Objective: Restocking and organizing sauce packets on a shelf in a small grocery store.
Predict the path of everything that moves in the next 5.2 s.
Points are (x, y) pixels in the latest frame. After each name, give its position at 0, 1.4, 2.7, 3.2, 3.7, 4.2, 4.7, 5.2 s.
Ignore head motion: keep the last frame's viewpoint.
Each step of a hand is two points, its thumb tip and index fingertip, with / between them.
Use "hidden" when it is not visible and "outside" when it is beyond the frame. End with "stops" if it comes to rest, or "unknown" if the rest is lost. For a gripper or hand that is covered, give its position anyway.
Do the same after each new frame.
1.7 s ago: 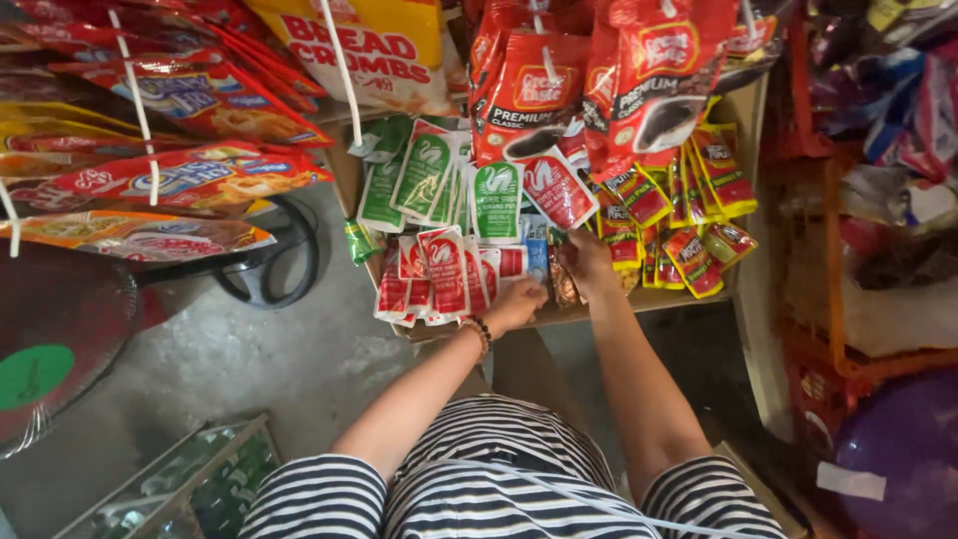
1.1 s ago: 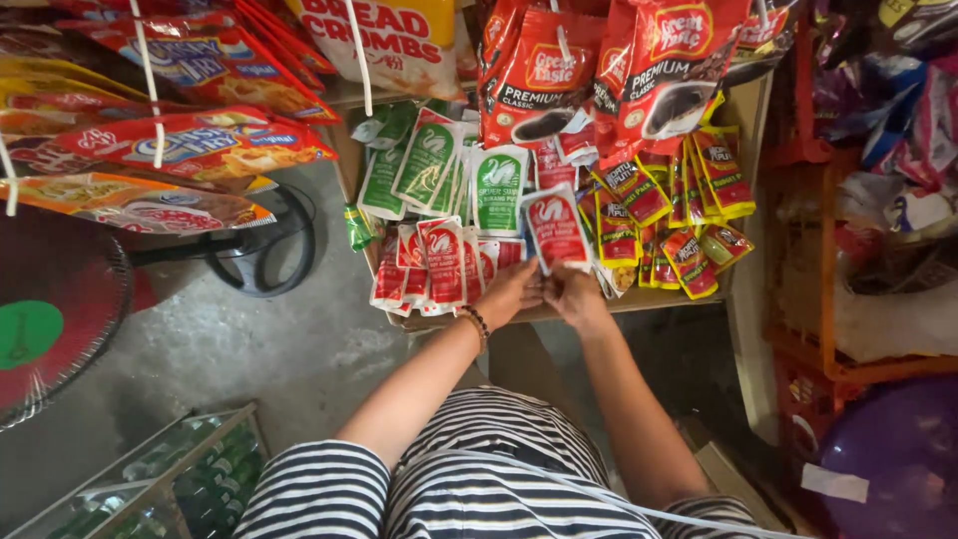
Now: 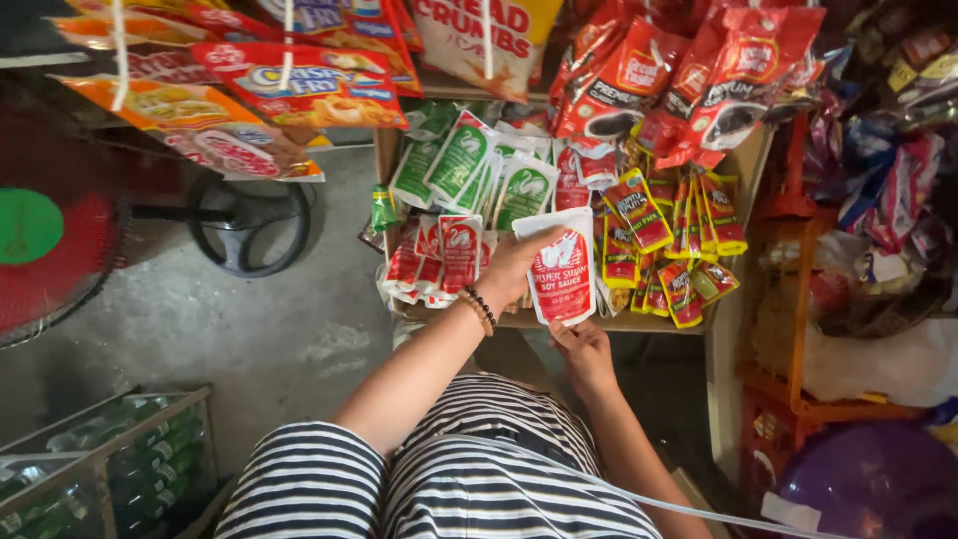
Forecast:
red and white soy sauce pouch: (558, 269) (106, 280) outside outside outside outside outside outside
left hand: (558, 231)/(565, 225) outside unknown
right hand: (556, 321)/(554, 320) (140, 285)/(88, 243) outside outside outside outside outside outside

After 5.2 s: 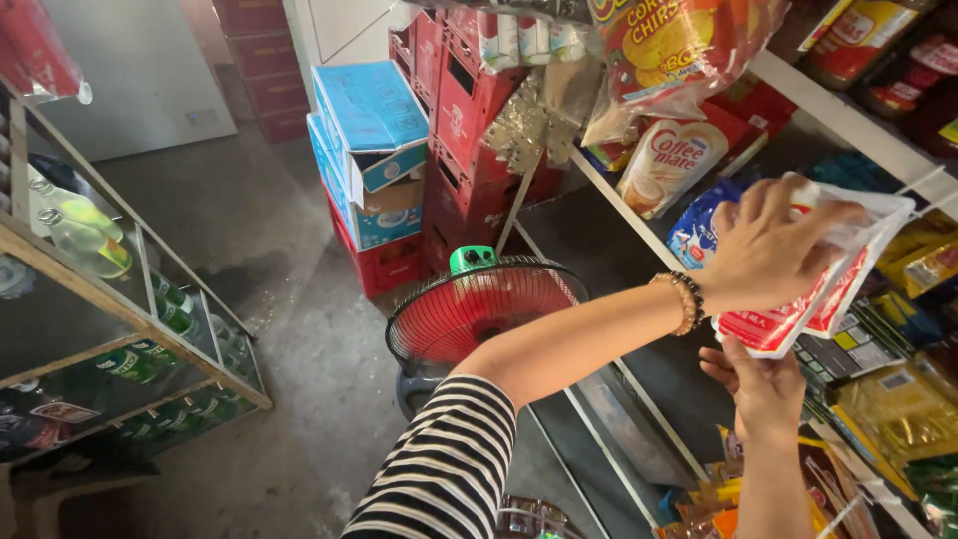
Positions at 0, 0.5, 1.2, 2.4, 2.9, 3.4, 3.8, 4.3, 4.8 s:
red and white soy sauce pouch: (778, 273) (771, 246) (743, 191) stops
left hand: (835, 258)/(859, 211) (753, 296)/(704, 258) (708, 527)/(720, 524) outside outside outside outside outside outside
right hand: (731, 341)/(745, 322) (740, 341)/(737, 329) (744, 528)/(738, 512) outside outside outside outside outside outside

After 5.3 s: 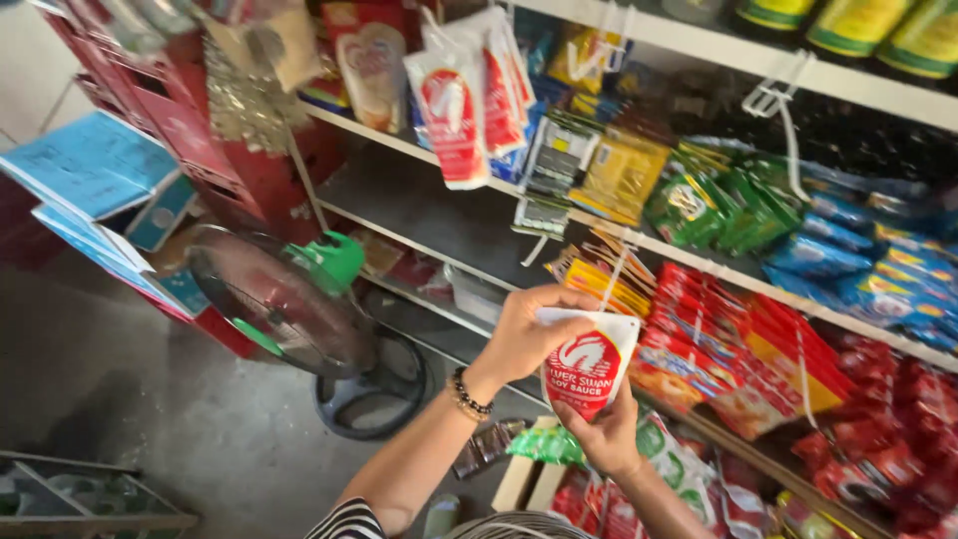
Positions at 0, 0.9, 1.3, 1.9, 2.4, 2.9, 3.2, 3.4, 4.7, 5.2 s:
red and white soy sauce pouch: (585, 364) (474, 139) (475, 142) (498, 149) (497, 147) stops
left hand: (588, 323)/(593, 310) (448, 29)/(450, 25) (453, 25)/(459, 28) (488, 81)/(490, 86) (456, 99)/(456, 93) (471, 219)/(462, 202) (525, 334)/(528, 329) (566, 394)/(568, 398) (756, 507)/(753, 511) (751, 481)/(749, 492)
right hand: (560, 404)/(587, 363) (474, 174)/(486, 151) (470, 171)/(483, 145) (498, 191)/(514, 183) (514, 236)/(532, 217) (538, 256)/(550, 248) (578, 335)/(586, 335) (612, 378)/(618, 378) outside outside

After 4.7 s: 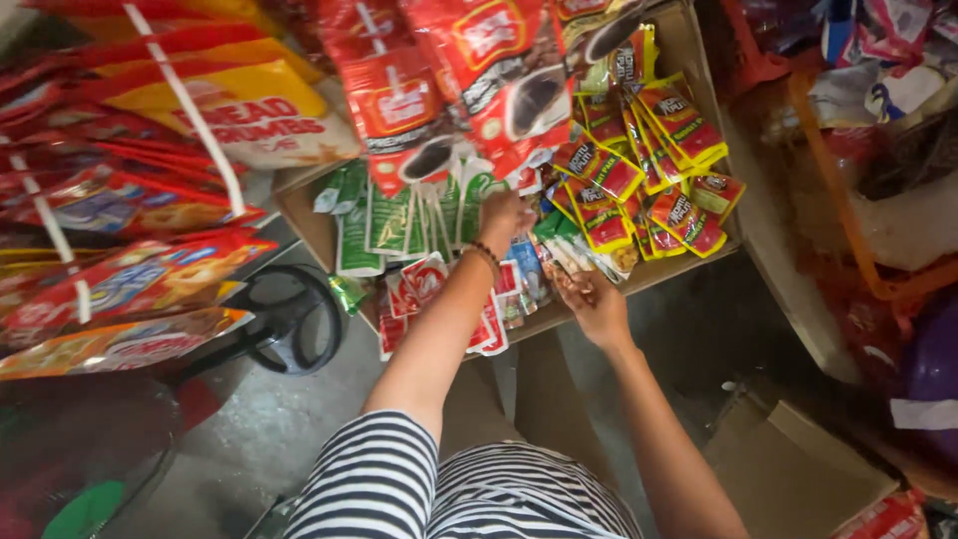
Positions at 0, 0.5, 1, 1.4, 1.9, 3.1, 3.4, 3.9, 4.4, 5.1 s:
red and white soy sauce pouch: hidden (522, 147) (534, 203) (539, 266) (474, 300) outside outside outside outside outside
left hand: (517, 191)/(521, 195) (509, 162)/(517, 170) (550, 243)/(545, 237) (534, 299)/(532, 298) (461, 294)/(446, 271) outside outside unknown
right hand: (563, 290)/(574, 281) (568, 295)/(577, 284) (579, 248)/(564, 250) (545, 274)/(533, 272) (478, 336)/(478, 299) outside outside outside outside outside

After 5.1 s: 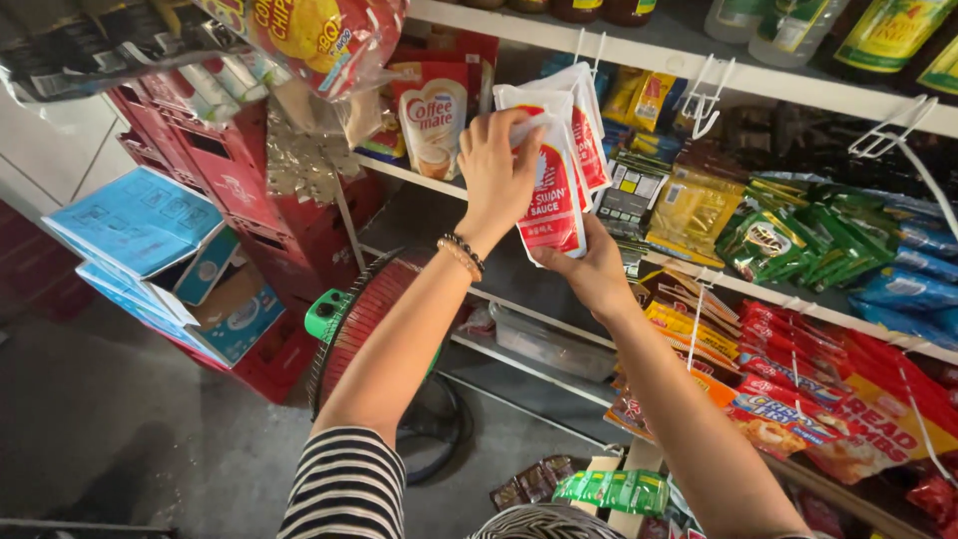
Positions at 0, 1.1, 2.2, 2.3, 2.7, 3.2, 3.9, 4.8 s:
red and white soy sauce pouch: hidden hidden hidden hidden hidden hidden (894, 506) (836, 528)
left hand: (540, 138)/(527, 127) (574, 319)/(577, 314) (865, 527)/(852, 525) outside (838, 524)/(837, 523) outside outside (853, 504)/(849, 502)
right hand: (536, 251)/(553, 217) (599, 333)/(601, 308) outside/(868, 529) outside/(863, 538) (911, 511)/(911, 502) (931, 454)/(916, 439) (900, 520)/(906, 505) outside

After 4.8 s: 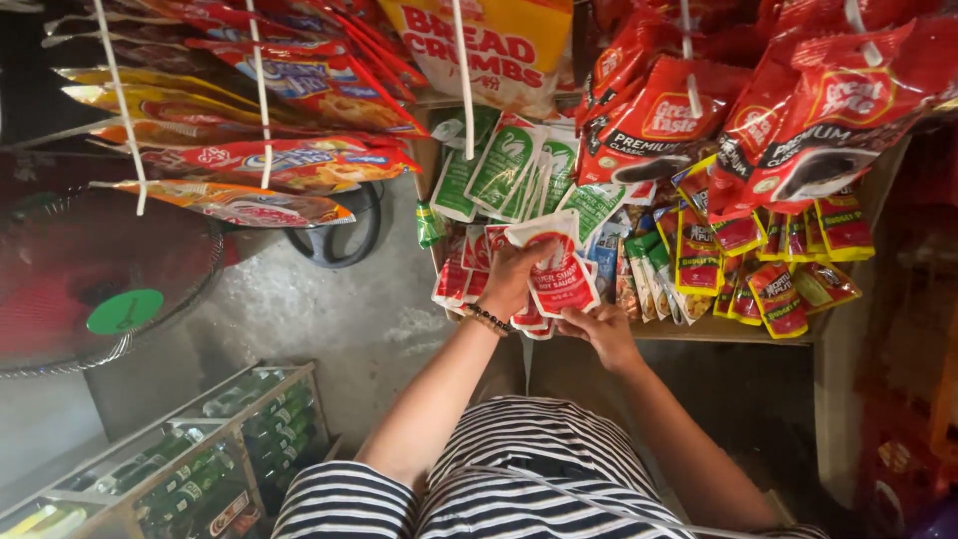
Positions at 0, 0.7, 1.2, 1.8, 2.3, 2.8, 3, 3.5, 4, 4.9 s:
red and white soy sauce pouch: (554, 266) (539, 288) (457, 305) (274, 305) outside outside outside outside outside outside
left hand: (550, 244)/(555, 238) (527, 250)/(526, 236) (402, 263)/(400, 263) (131, 294)/(139, 294) outside outside outside outside outside (205, 255)/(208, 246)
right hand: (569, 311)/(564, 309) (533, 317)/(540, 290) (458, 323)/(469, 296) (245, 346)/(258, 299) outside outside outside outside outside (176, 233)/(183, 225)

